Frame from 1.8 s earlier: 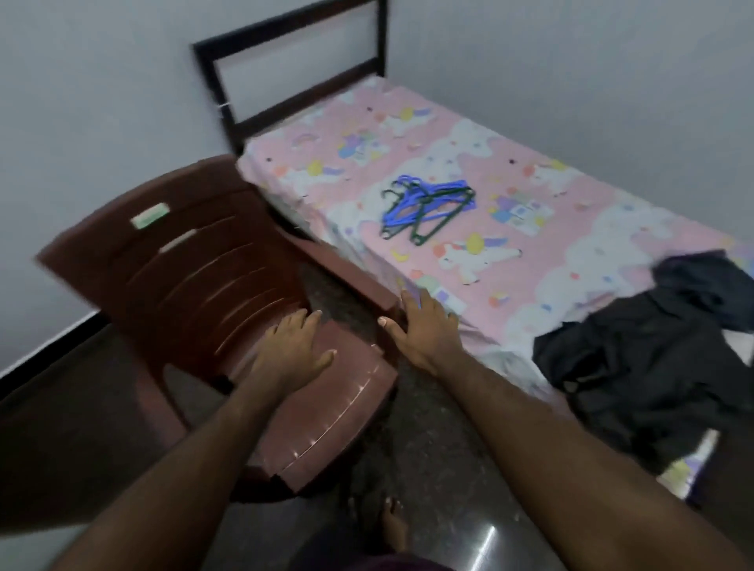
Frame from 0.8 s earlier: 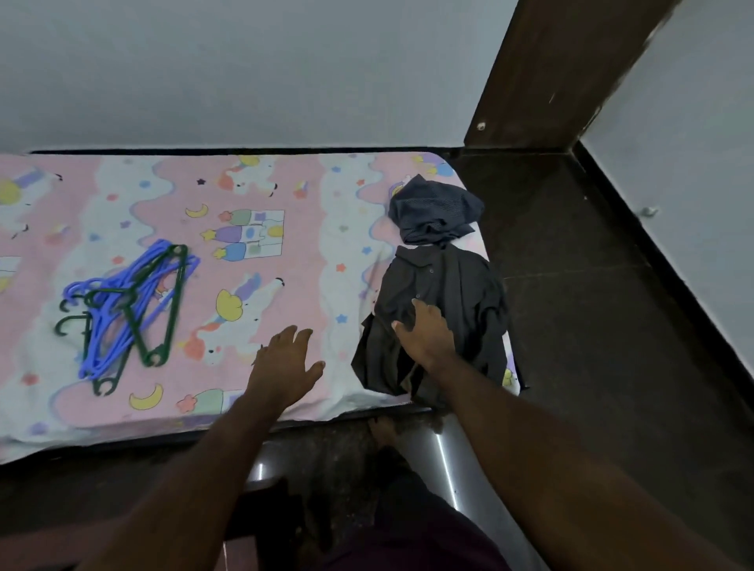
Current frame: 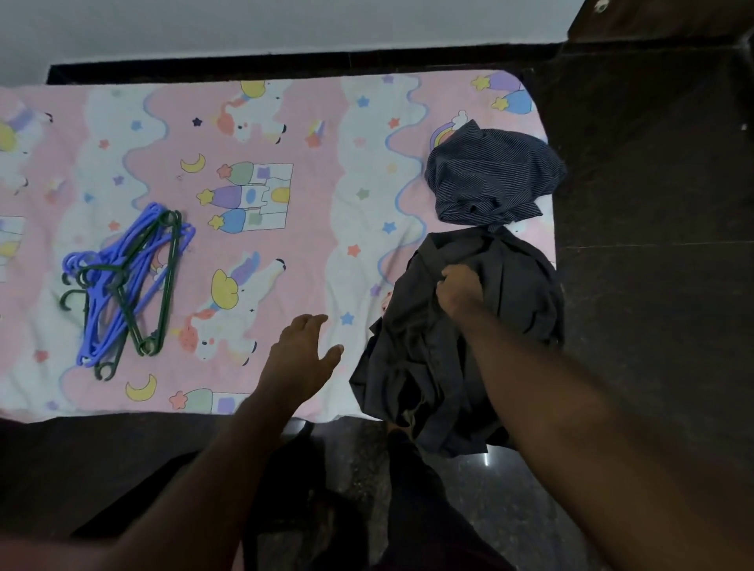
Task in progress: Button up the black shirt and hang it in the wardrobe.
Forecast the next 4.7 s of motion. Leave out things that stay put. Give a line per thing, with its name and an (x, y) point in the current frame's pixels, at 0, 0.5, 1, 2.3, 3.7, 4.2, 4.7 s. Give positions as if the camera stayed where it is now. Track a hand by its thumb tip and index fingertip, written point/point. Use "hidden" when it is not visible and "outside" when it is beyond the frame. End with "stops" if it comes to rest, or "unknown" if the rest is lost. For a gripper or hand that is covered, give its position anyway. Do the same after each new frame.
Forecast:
black button-up shirt: (454, 336) (478, 330) (468, 344) hidden hidden hidden hidden
left hand: (339, 343)/(323, 314) (441, 276)/(411, 279) (398, 228)/(428, 219) unknown
right hand: (443, 283)/(443, 277) (415, 313)/(400, 301) (463, 252)/(467, 247) unknown

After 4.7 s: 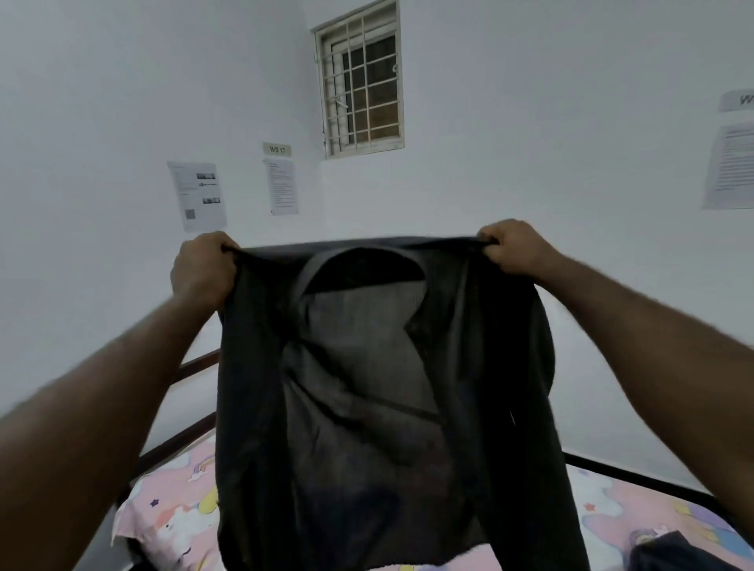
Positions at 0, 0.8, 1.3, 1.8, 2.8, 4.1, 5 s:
black button-up shirt: (383, 406) (437, 431) outside outside outside outside outside
left hand: (219, 259)/(238, 257) (333, 419)/(339, 395) outside (269, 462)/(285, 457) (326, 444)/(330, 448) outside outside
right hand: (479, 253)/(483, 258) (541, 410)/(526, 388) outside (563, 449)/(567, 468) (569, 442)/(567, 446) outside outside/(445, 563)

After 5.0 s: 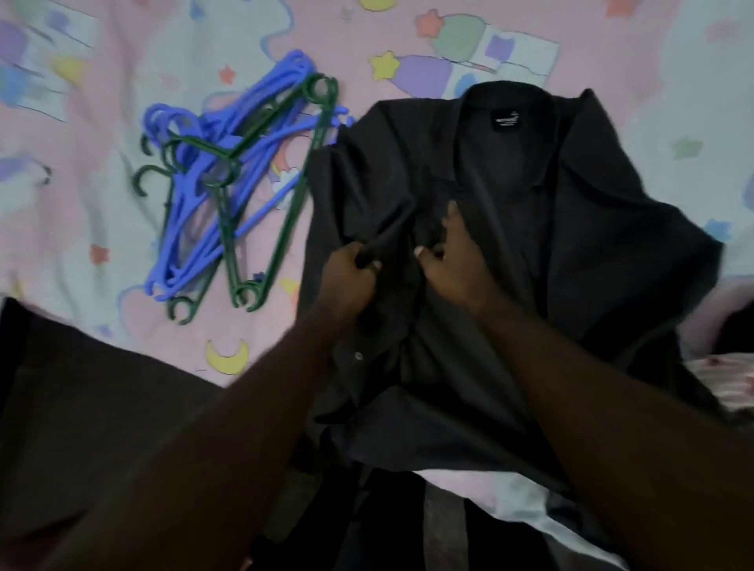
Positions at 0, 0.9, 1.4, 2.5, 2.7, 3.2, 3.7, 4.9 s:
black button-up shirt: (483, 283) (468, 286) (468, 286) (489, 279) (476, 286) (471, 287) (473, 290) (473, 299)
green plastic hanger: (262, 188) (265, 178) (421, 91) (543, 118) (507, 113) (496, 121) (492, 141) (492, 141)
left hand: (374, 266)/(374, 263) (272, 246)/(262, 250) (346, 205)/(342, 203) (429, 81)/(423, 79) (475, 136)/(487, 106) (460, 165)/(449, 159) (439, 165)/(426, 161) (509, 182)/(505, 171)
right hand: (414, 251)/(448, 207) (320, 289)/(342, 246) (415, 170)/(416, 164) (539, 169)/(543, 166) (478, 170)/(483, 164) (485, 176)/(488, 175) (589, 170)/(592, 171) (519, 181)/(517, 197)

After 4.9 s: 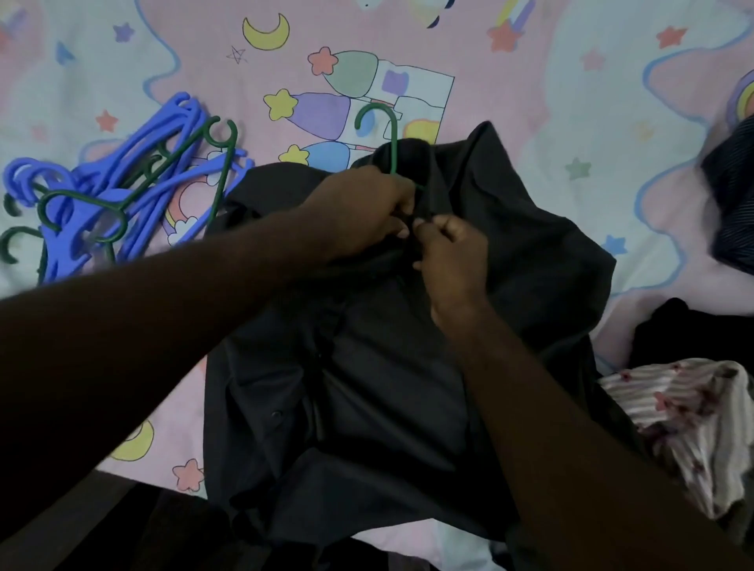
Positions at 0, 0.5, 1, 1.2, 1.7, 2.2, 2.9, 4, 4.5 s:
left hand: (407, 222)/(404, 210) (393, 219)/(398, 222) (392, 247)/(392, 232) (384, 245)/(387, 227) (385, 251)/(384, 235) (388, 249)/(384, 219) (350, 193)/(346, 154) (371, 305)/(377, 306) (393, 285)/(385, 281)
right hand: (419, 219)/(417, 236) (400, 247)/(399, 252) (395, 252)/(397, 257) (394, 253)/(396, 255) (396, 266)/(394, 262) (394, 258)/(396, 259) (429, 210)/(428, 210) (421, 303)/(424, 290) (410, 284)/(411, 277)

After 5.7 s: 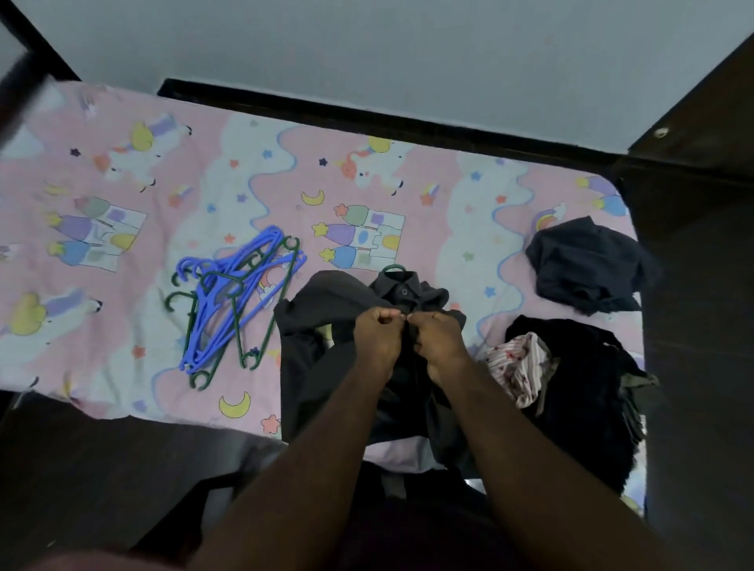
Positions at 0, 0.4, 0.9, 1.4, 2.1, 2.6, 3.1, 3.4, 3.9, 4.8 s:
black button-up shirt: (377, 359) (387, 378) (441, 381) (467, 377) (429, 376) (404, 372) (401, 364) (396, 366) (390, 365) (401, 355)
left hand: (399, 319)/(403, 316) (406, 353)/(411, 354) (465, 303)/(469, 301) (468, 260)/(478, 259) (448, 268)/(443, 285) (415, 290)/(421, 294) (398, 267)/(412, 274) (407, 317)/(402, 301) (390, 338)/(381, 326) (423, 327)/(401, 319)
right hand: (408, 320)/(409, 323) (418, 354)/(415, 359) (472, 306)/(469, 316) (484, 259)/(482, 278) (444, 278)/(447, 287) (431, 297)/(427, 297) (427, 293)/(419, 297) (439, 281)/(439, 296) (456, 317)/(461, 326) (476, 280)/(483, 293)

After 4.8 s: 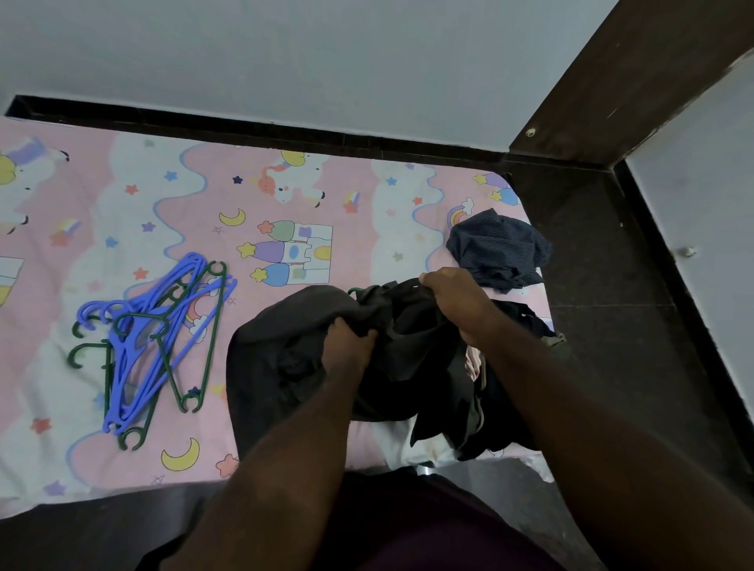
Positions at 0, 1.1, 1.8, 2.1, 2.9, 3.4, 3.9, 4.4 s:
black button-up shirt: (359, 359) (360, 378) (356, 378) (356, 383) (351, 386) stops
left hand: (373, 329)/(351, 325) (345, 337)/(354, 334) (361, 344)/(366, 352) (362, 357)/(360, 363) (343, 357)/(348, 355) (362, 357)/(362, 353) (364, 354)/(366, 350) (365, 358)/(371, 360)
right hand: (418, 277)/(425, 288) (392, 329)/(385, 333) (378, 346)/(371, 350) (385, 343)/(387, 349) (383, 352)/(386, 353) (374, 350)/(377, 359) (373, 356)/(372, 356) (374, 360)/(375, 367)

